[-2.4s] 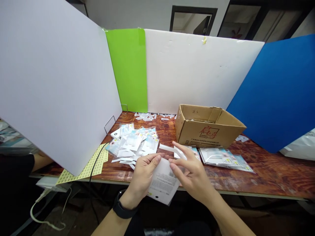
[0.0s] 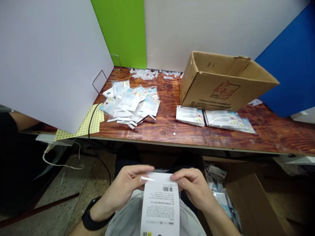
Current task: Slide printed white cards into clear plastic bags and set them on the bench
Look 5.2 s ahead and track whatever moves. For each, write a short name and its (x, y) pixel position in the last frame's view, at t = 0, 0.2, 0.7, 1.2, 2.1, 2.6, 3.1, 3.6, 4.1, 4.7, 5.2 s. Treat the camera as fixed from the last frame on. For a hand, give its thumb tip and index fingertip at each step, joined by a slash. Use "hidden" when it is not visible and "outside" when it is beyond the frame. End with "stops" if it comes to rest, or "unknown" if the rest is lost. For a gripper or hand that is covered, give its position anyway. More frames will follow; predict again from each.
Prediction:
white card in clear bag: (160, 206) (161, 211) (161, 210) (162, 185) (176, 105) stops
white card in clear bag: hidden hidden hidden hidden (163, 109) (162, 121) (159, 124) (166, 124) (150, 135) (168, 149) (166, 196)
left hand: (149, 176)/(153, 170) (147, 181)/(150, 184) (150, 183)/(150, 173) (149, 173)/(155, 165) (155, 105)/(160, 107) (159, 103)/(164, 105) (157, 118)/(164, 108) (162, 122)/(171, 109) (144, 116)/(143, 114) (160, 121)/(163, 120) (155, 171)/(156, 165)
right hand: (175, 178)/(170, 179) (177, 181)/(172, 185) (174, 185)/(173, 184) (179, 181)/(172, 173) (166, 115)/(163, 107) (173, 113)/(170, 106) (165, 110)/(157, 105) (171, 111)/(166, 115) (228, 32)/(227, 35) (183, 127)/(172, 126) (178, 172)/(174, 176)

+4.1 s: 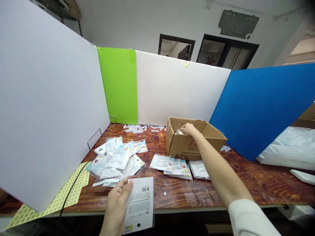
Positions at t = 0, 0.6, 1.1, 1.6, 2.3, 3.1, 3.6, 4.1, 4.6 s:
white card in clear bag: (139, 205) (155, 222) outside outside outside (197, 167) stops
white card in clear bag: hidden hidden hidden hidden hidden (103, 167) (165, 201) (175, 218) (171, 225)
left hand: (134, 181)/(133, 176) (148, 187)/(151, 185) outside outside outside (112, 173)/(115, 168) (148, 178)/(149, 184) (165, 185)/(169, 181) (168, 195)/(172, 186)
right hand: (185, 116)/(185, 117) (168, 191)/(160, 190) outside outside outside (195, 180)/(185, 174) (182, 207)/(180, 180) (183, 205)/(189, 186) (182, 206)/(174, 197)

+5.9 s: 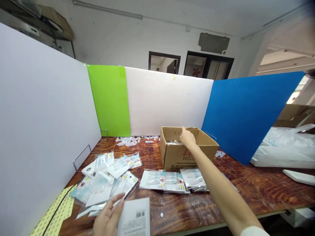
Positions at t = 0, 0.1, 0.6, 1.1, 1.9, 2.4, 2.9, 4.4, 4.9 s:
white card in clear bag: (141, 224) (140, 223) outside hidden outside outside (188, 130) (182, 176) (182, 176)
right hand: (180, 129)/(180, 127) (180, 137)/(179, 134) outside outside outside outside (189, 150)/(183, 140) unknown

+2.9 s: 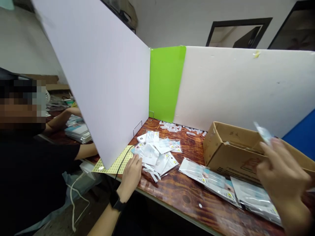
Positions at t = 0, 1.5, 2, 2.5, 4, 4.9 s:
white card in clear bag: (265, 134) (231, 183) stops
white card in clear bag: hidden hidden hidden hidden outside (211, 199)

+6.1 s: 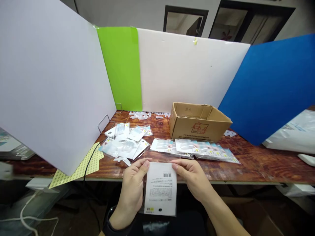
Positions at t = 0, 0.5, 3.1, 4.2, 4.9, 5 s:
white card in clear bag: (161, 189) outside (229, 149) (232, 155) stops
white card in clear bag: hidden hidden (122, 145) (152, 180) (155, 185) (154, 182)
left hand: (152, 160)/(152, 160) outside (122, 167)/(122, 152) (141, 166)/(147, 158) (157, 160)/(158, 161) (158, 161)/(159, 161)
right hand: (171, 166)/(166, 166) outside (224, 159)/(222, 153) (156, 167)/(154, 167) (166, 172)/(163, 167) (168, 170)/(164, 164)

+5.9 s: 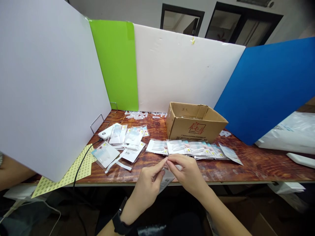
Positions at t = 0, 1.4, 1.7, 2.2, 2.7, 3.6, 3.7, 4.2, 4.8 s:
white card in clear bag: (166, 177) hidden (144, 185) (155, 197) (165, 203) (164, 204) (164, 205) outside outside
right hand: (169, 162)/(165, 163) (191, 100)/(187, 105) (165, 154)/(161, 152) (169, 173)/(162, 174) (182, 186)/(185, 167) (185, 184)/(178, 175) (184, 185)/(177, 177) (182, 205)/(177, 199) outside

